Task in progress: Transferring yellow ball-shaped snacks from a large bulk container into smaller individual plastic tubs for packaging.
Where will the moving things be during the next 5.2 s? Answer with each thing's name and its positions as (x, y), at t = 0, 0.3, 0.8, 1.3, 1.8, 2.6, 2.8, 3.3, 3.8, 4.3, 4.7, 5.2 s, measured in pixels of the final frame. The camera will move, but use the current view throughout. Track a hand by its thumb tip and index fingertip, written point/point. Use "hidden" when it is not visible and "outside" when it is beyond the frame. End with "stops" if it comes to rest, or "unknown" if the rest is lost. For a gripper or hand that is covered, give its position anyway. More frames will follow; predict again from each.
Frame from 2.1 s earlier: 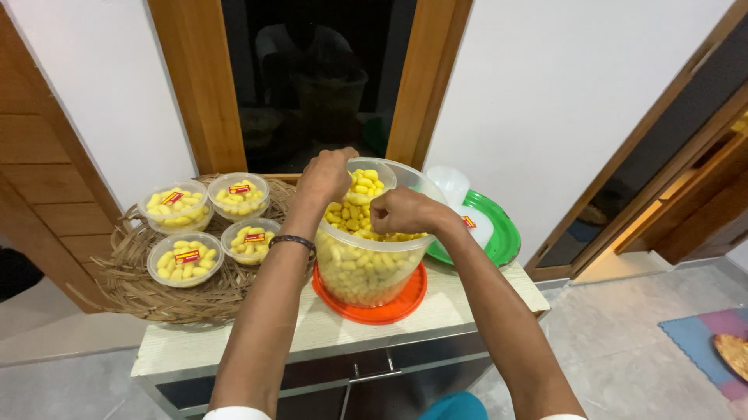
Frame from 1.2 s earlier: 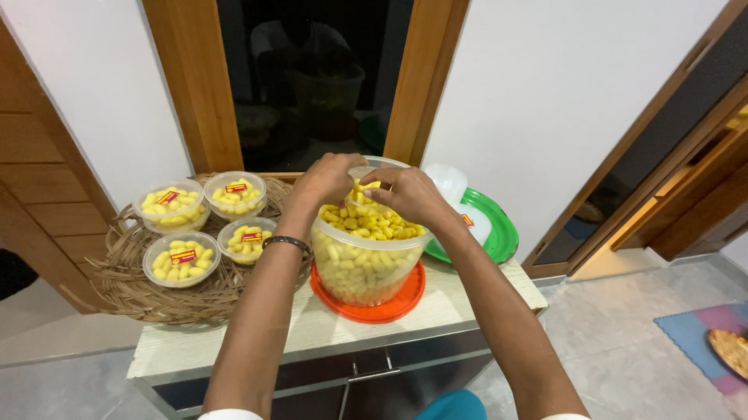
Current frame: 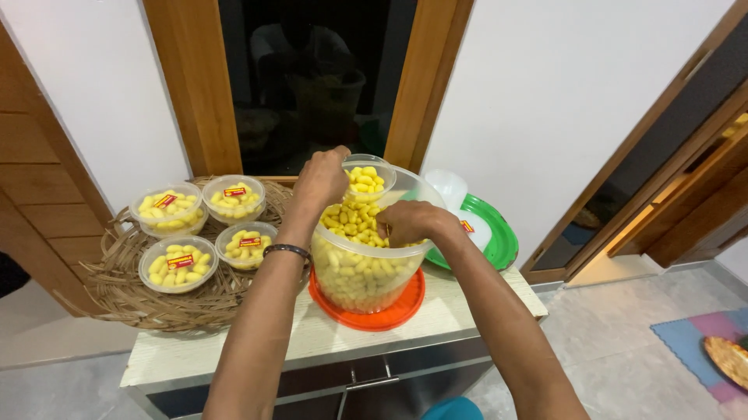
right hand: (397, 247)/(385, 242) (384, 236)/(373, 231) (381, 190)/(373, 178) (396, 180)/(386, 171) (371, 229)/(351, 230) (366, 241)/(358, 245) (369, 214)/(364, 219) (383, 191)/(380, 192) (384, 189)/(382, 188) (360, 231)/(357, 237) (368, 245)/(362, 247) (364, 216)/(368, 227)

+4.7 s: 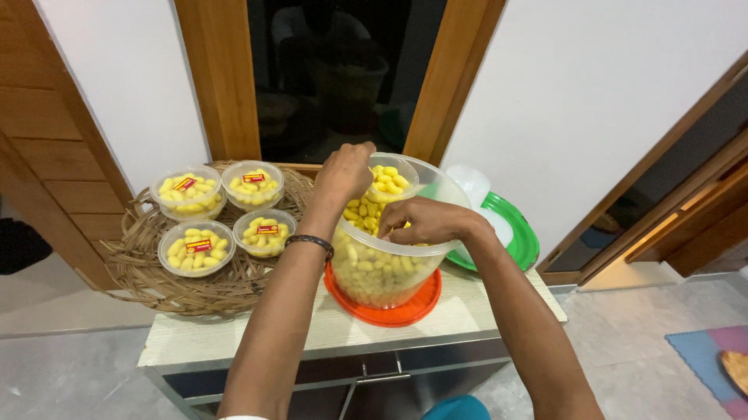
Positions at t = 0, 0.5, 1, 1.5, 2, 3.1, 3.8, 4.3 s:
small clear plastic tub of yellow snacks: (389, 180) (385, 180) (385, 179) (389, 180) (390, 179) (410, 180) (407, 195) (392, 200)
left hand: (360, 170)/(374, 158) (361, 169)/(374, 156) (364, 171)/(377, 160) (363, 172)/(376, 161) (365, 166)/(378, 155) (367, 215)/(379, 207) (367, 172)/(371, 168) (379, 178)/(387, 174)
right hand: (388, 239)/(381, 241) (387, 210)/(390, 220) (390, 194)/(383, 193) (409, 168)/(400, 162) (428, 178)/(412, 166) (417, 202)/(427, 192) (418, 213)/(422, 203) (412, 221)/(408, 210)

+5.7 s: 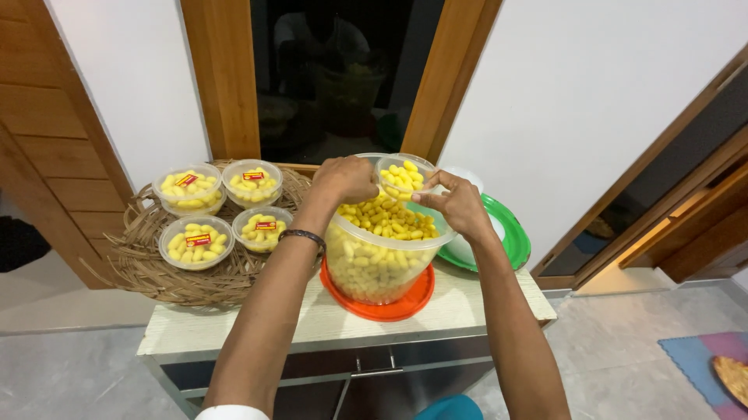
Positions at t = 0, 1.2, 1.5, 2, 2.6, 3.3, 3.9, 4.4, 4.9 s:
small clear plastic tub of yellow snacks: (401, 178) (397, 181) (387, 189) (384, 197) (385, 193) (386, 194) (385, 191) stops
left hand: (375, 191)/(366, 192) (355, 153)/(358, 158) (378, 164)/(380, 163) (383, 180)/(390, 181) (390, 175)/(390, 171) (391, 175)/(400, 172) (380, 161)/(384, 158) stops
right hand: (410, 197)/(418, 187) (409, 206)/(413, 193) (408, 210)/(409, 200) (407, 215)/(406, 206) (407, 212)/(404, 204) (408, 212)/(407, 203) stops

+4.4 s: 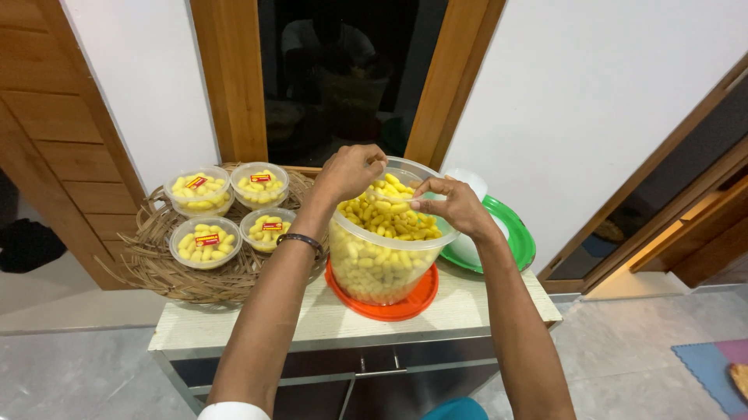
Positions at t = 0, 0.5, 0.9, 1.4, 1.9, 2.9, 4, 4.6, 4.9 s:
small clear plastic tub of yellow snacks: (392, 190) (392, 189) (401, 181) (410, 173) (408, 177) (407, 178) (394, 191) stops
left hand: (381, 167)/(387, 163) (381, 166)/(387, 163) (369, 154)/(375, 159) (381, 218)/(390, 217) (373, 234)/(386, 228) (380, 212)/(381, 210) (374, 168)/(381, 163) (384, 185)/(387, 182) (381, 173)/(392, 169)
right hand: (412, 207)/(413, 199) (412, 208)/(414, 201) (414, 200)/(418, 189) (420, 191)/(428, 184) (418, 193)/(424, 184) (414, 197)/(422, 187) (409, 210)/(410, 202) stops

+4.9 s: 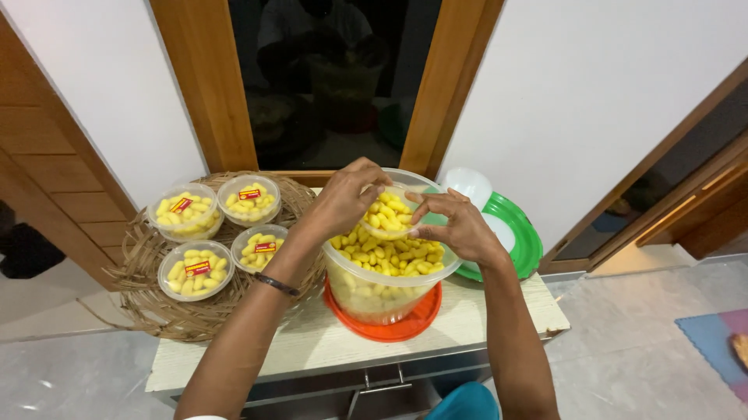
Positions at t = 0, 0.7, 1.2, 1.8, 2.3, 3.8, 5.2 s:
small clear plastic tub of yellow snacks: (389, 213) (390, 207) (386, 190) (271, 234) (273, 233) (257, 269) (241, 287)
left hand: (378, 191)/(390, 185) (379, 184)/(383, 172) (272, 163)/(281, 147) (208, 244)/(238, 205) (211, 236)/(247, 207) (205, 262)/(241, 238) (198, 272)/(225, 263)
right hand: (408, 236)/(409, 223) (409, 232)/(412, 219) (408, 221)/(410, 206) (305, 265)/(301, 247) (356, 250)/(342, 231) (374, 209)/(365, 182) (478, 229)/(488, 205)

